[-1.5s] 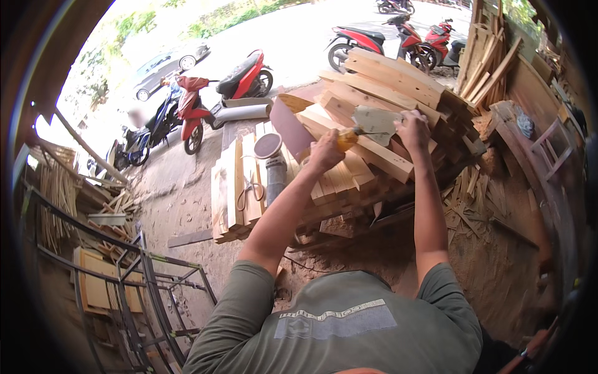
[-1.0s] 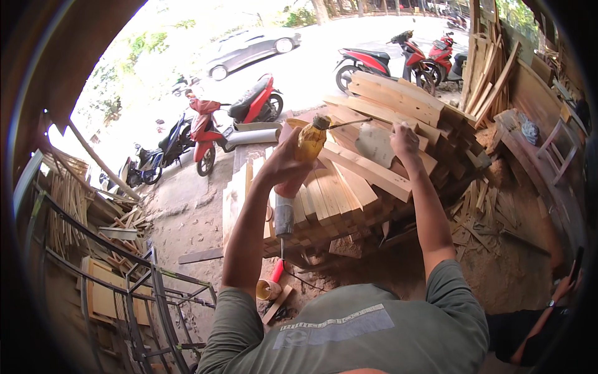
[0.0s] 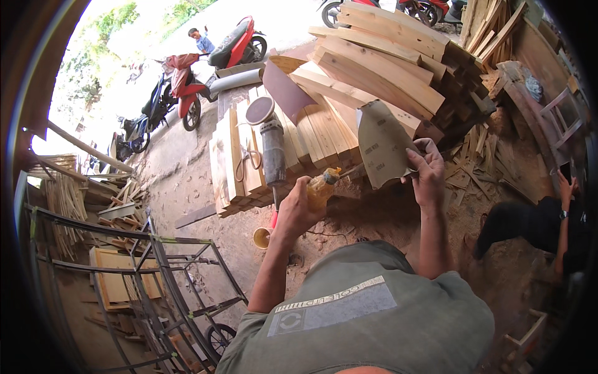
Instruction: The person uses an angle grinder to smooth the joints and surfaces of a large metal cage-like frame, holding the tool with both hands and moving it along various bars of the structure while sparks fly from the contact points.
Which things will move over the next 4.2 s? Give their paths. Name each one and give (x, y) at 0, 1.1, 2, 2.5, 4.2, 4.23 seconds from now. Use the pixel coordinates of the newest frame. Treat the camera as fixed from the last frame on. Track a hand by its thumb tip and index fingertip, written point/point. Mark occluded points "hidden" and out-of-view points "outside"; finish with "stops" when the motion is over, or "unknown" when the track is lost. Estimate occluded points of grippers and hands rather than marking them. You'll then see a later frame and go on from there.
yellow plastic bottle with brush stick: (320, 190) (333, 89) (324, 85) (315, 96) stops
grey-green sandpaper piece: (384, 144) (456, 130) (394, 87) stops
left hand: (323, 205)/(309, 181) (342, 122)/(318, 89) (338, 115)/(308, 90) (339, 196)/(332, 177) (312, 323)/(318, 328) (312, 324)/(318, 328)
right hand: (411, 149)/(413, 147) (471, 158)/(474, 152) (414, 158)/(417, 150) (364, 203)/(366, 192) (250, 253)/(248, 236) (251, 241)/(251, 223)

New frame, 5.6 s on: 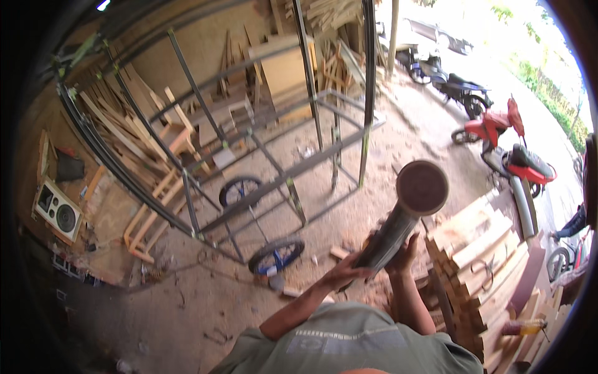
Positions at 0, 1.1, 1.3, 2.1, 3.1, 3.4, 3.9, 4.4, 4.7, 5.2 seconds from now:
angle grinder: (396, 227) (342, 90) (368, 43) outside outside outside outside outside outside outside
left hand: (370, 275)/(377, 261) (336, 126)/(331, 126) (305, 27)/(296, 12) outside stops
right hand: (416, 236)/(386, 219) (345, 82)/(340, 83) (365, 33)/(366, 31) outside outside outside outside stops

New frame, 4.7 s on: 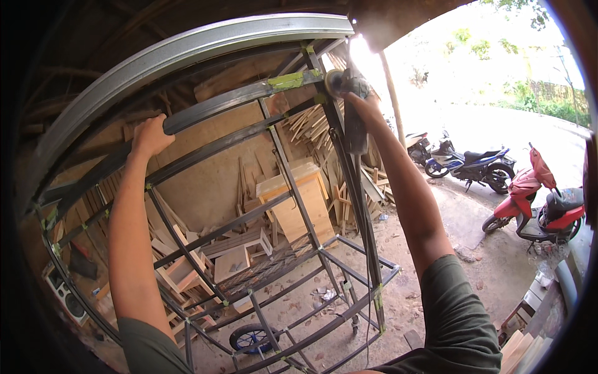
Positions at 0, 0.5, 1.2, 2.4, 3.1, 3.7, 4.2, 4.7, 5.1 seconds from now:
angle grinder: (354, 111) (357, 105) (352, 112) (325, 118) (318, 115) (326, 113) (330, 112) (324, 105) (324, 108)
right hand: (346, 96)/(353, 98) (344, 91)/(349, 96) (342, 100)/(348, 97) (311, 108)/(321, 101) (302, 105)/(315, 101) (311, 102)/(324, 96) (311, 100)/(321, 96) (303, 94)/(312, 88) (302, 95)/(316, 92)

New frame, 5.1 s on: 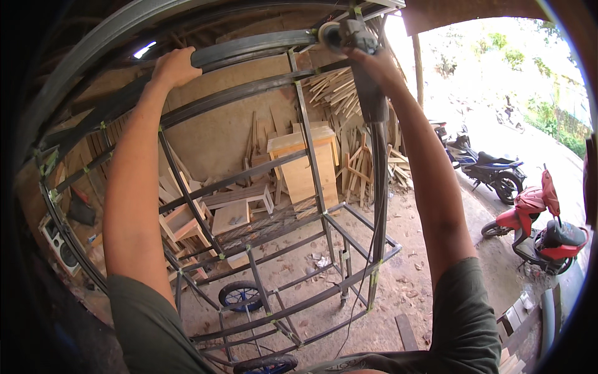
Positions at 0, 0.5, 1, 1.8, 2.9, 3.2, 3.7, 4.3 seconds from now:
angle grinder: (365, 68) (368, 69) (370, 65) (357, 78) (376, 89) (365, 86) (355, 76) (363, 73)
right hand: (347, 50)/(359, 51) (351, 51)/(362, 55) (352, 48)/(360, 47) (337, 61)/(348, 61) (362, 75)/(373, 73) (352, 75)/(366, 72) (342, 58)/(355, 56) (348, 53)/(358, 57)

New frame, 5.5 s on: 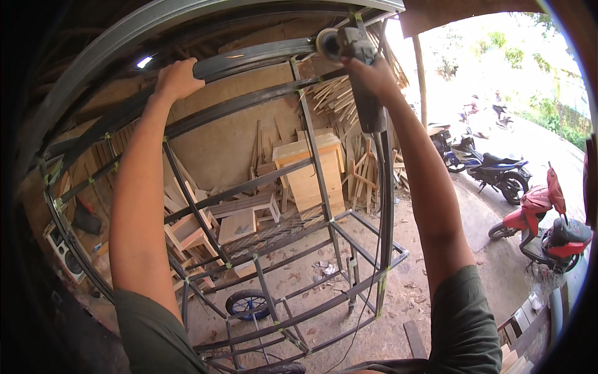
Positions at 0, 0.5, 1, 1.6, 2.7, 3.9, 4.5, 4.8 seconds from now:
angle grinder: (363, 79) (333, 102) (315, 99) (307, 89) (343, 106) (369, 82) (396, 52) (392, 41)
right hand: (347, 61)/(357, 64) (317, 92)/(339, 81) (310, 90)/(325, 87) (318, 77)/(316, 75) (336, 88)/(353, 87) (354, 65)/(367, 64) (359, 35)/(368, 41) (356, 22)/(367, 30)

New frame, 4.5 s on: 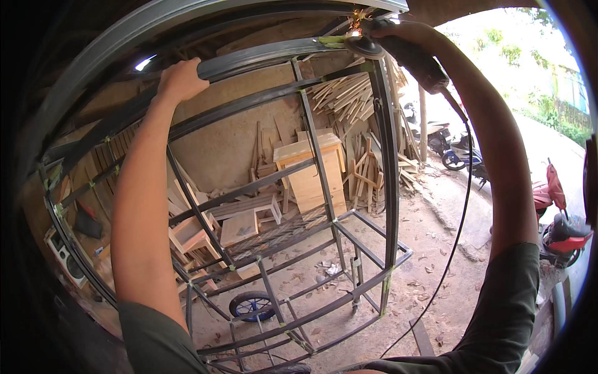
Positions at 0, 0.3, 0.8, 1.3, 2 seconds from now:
angle grinder: (404, 52) (400, 41) (397, 42) (366, 89) (368, 95)
right hand: (367, 35)/(375, 41) (364, 22)/(374, 30) (367, 25)/(374, 34) (353, 67)/(365, 64) (356, 81)/(373, 74)

